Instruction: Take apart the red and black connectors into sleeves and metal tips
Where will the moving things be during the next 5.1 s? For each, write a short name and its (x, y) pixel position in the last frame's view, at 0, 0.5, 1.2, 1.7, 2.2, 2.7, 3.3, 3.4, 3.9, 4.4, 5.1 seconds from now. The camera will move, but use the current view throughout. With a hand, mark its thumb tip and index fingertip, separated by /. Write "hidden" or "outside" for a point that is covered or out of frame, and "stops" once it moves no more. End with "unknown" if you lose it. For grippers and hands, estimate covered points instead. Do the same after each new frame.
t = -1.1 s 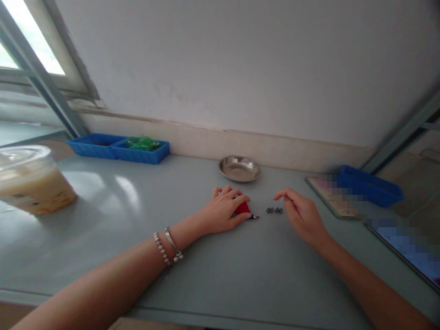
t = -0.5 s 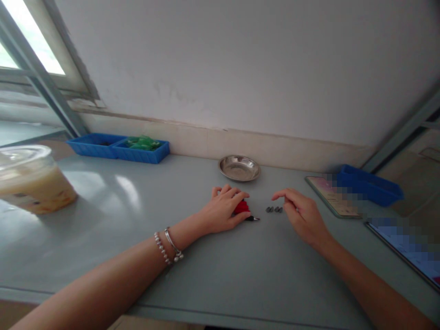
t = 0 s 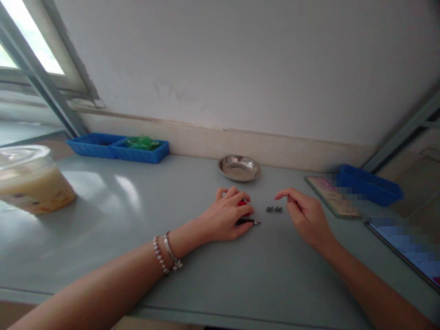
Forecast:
black connector sleeve: (247, 221) (247, 220) (248, 220) (250, 215) (251, 212) (252, 213) (254, 211) (254, 211) (256, 208) stops
metal connector tip: (257, 223) (257, 221) (257, 222) (260, 216) (261, 212) (262, 213) (264, 211) (264, 211) (266, 208) stops
left hand: (253, 226)/(251, 217) (253, 227)/(251, 220) (253, 226)/(250, 221) (252, 219)/(251, 217) (252, 216)/(251, 213) (252, 216)/(252, 214) (255, 215)/(254, 212) (255, 215)/(255, 212) (255, 212)/(251, 207) (253, 209)/(251, 206) (251, 207)/(250, 206)
right hand: (289, 204)/(275, 200) (289, 201)/(277, 204) (290, 201)/(287, 213) (290, 203)/(289, 213) (289, 200)/(284, 209) (288, 203)/(287, 214) (267, 208)/(265, 217) (264, 211)/(267, 225) (267, 209)/(267, 218) (265, 209)/(265, 214) (266, 208)/(263, 210)

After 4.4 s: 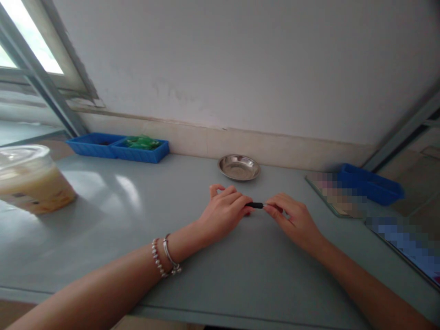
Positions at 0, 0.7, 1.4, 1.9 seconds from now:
left hand: (253, 209)/(251, 205) (251, 207)/(249, 205) (234, 193)/(233, 194) (234, 194)/(234, 197)

